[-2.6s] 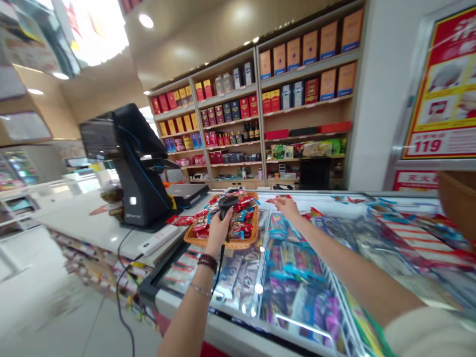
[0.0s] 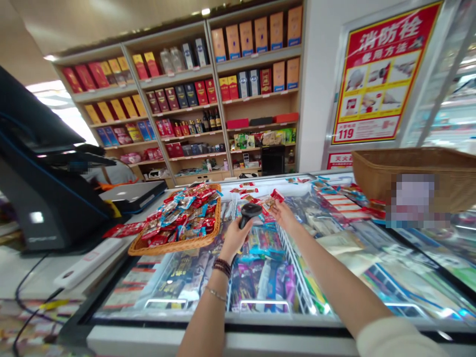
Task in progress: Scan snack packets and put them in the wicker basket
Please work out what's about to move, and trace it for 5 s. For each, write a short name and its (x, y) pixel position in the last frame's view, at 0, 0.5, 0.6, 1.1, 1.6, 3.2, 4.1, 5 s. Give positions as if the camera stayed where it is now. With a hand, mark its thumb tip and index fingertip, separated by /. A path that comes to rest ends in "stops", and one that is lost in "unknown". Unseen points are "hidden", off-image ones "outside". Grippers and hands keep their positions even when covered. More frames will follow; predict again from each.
black handheld barcode scanner: (250, 211) (253, 212) (253, 212) (252, 212) (219, 194) (239, 207) (251, 205) (251, 201)
red snack packet: (272, 201) (272, 201) (272, 201) (273, 201) (260, 196) hidden hidden hidden
red snack packet: hidden hidden hidden hidden hidden (253, 200) (271, 200) (268, 199)
left hand: (256, 218)/(248, 227) (259, 220)/(250, 228) (259, 220)/(250, 229) (259, 220)/(249, 229) (226, 198)/(222, 211) (246, 210)/(242, 220) (257, 209)/(252, 220) (258, 206)/(254, 219)
right hand: (272, 197)/(272, 199) (271, 197)/(271, 199) (271, 197)/(271, 199) (270, 197)/(271, 198) (256, 193)/(262, 196) (252, 198)/(256, 199) (268, 208)/(272, 203) (268, 208)/(269, 203)

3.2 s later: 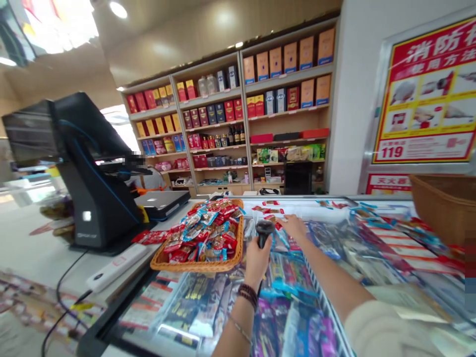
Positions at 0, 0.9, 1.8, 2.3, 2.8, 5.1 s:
black handheld barcode scanner: (264, 230) (279, 232) (280, 227) (278, 228) (222, 204) (277, 231)
red snack packet: (278, 221) (301, 227) (297, 224) (300, 225) hidden hidden
left hand: (272, 235)/(267, 246) (288, 238)/(280, 250) (290, 236)/(282, 249) (288, 235)/(280, 247) (230, 209)/(226, 223) (287, 237)/(279, 248)
right hand: (277, 219)/(281, 220) (297, 236)/(302, 230) (298, 235)/(298, 229) (299, 235)/(299, 228) unknown

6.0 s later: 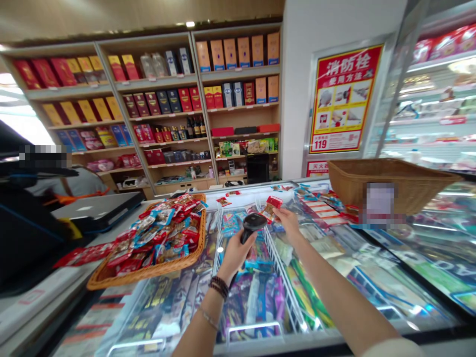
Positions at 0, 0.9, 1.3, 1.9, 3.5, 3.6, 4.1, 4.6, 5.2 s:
black handheld barcode scanner: (253, 223) (241, 215) (174, 199) (156, 209) (241, 219) (241, 220) (246, 221) (248, 222) (243, 220)
red snack packet: hidden hidden hidden hidden (258, 224) (255, 226) (268, 209) stops
left hand: (259, 231)/(253, 239) (247, 220)/(240, 232) (183, 203)/(180, 218) (166, 211)/(163, 229) (248, 225)/(244, 236) (248, 225)/(244, 235) (252, 228)/(247, 237) (254, 230)/(248, 240) (250, 226)/(243, 236)

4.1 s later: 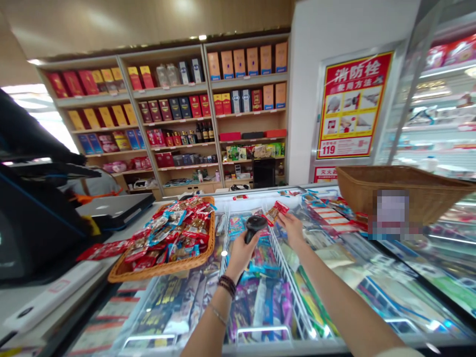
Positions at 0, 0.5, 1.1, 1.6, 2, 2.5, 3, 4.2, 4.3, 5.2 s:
black handheld barcode scanner: (254, 224) (257, 225) (252, 223) (184, 198) (155, 211) (214, 203) (249, 215) (241, 219) (240, 220) (260, 221)
red snack packet: (276, 213) (276, 214) (276, 214) (228, 196) (198, 209) hidden hidden hidden hidden hidden
blue snack packet: hidden hidden hidden hidden hidden hidden hidden (261, 222) (260, 223) (270, 217)
left hand: (261, 231)/(256, 241) (264, 234)/(256, 243) (259, 230)/(252, 239) (192, 202)/(188, 215) (164, 213)/(159, 227) (223, 205)/(217, 219) (258, 220)/(252, 232) (249, 220)/(244, 234) (249, 220)/(244, 234) (266, 230)/(259, 238)
right hand: (276, 212)/(281, 214) (277, 213)/(280, 213) (277, 212)/(282, 214) (228, 195)/(233, 194) (196, 212)/(197, 207) (260, 209)/(259, 207) (318, 202)/(327, 196) (266, 230)/(267, 224) (265, 231)/(268, 226) (277, 213)/(272, 215)

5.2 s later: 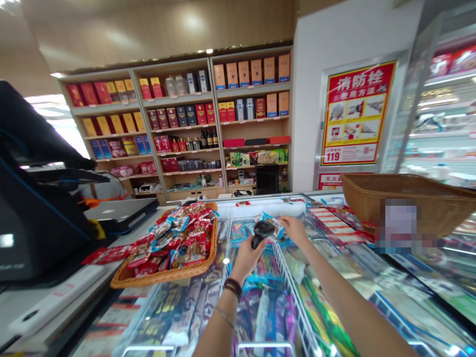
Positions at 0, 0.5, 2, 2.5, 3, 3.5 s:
black handheld barcode scanner: (263, 229) (264, 230) (267, 231) (267, 231) (236, 215) (146, 217)
blue snack packet: (273, 224) (272, 223) (274, 223) (274, 221) (258, 206) (198, 208)
left hand: (269, 238)/(262, 246) (271, 239)/(263, 247) (273, 242)/(266, 248) (272, 242)/(266, 247) (243, 223)/(237, 230) (157, 222)/(155, 232)
right hand: (280, 220)/(275, 223) (281, 221)/(277, 223) (282, 223)/(276, 222) (283, 220)/(277, 217) (266, 205)/(264, 203) (204, 207)/(201, 208)

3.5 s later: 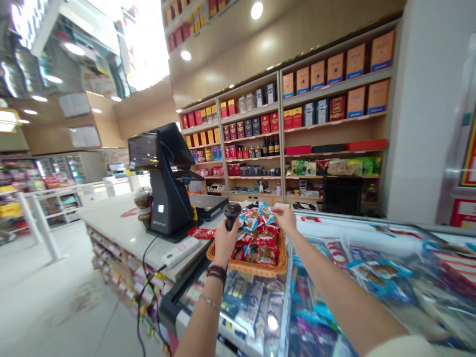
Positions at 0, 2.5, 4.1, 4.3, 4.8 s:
black handheld barcode scanner: (232, 211) (378, 266) (245, 219) (269, 221) (343, 245)
blue snack packet: (364, 276) (402, 258) (263, 220) hidden hidden
blue snack packet: (387, 271) (387, 271) (387, 271) (387, 271) (379, 278)
left hand: (239, 217)/(236, 225) (394, 286)/(374, 290) (253, 226)/(249, 235) (278, 229)/(272, 239) (356, 258)/(346, 267)
right hand: (272, 213)/(269, 213) (420, 262)/(413, 258) (275, 219)/(269, 220) (298, 225)/(293, 227) (369, 273)/(381, 277)

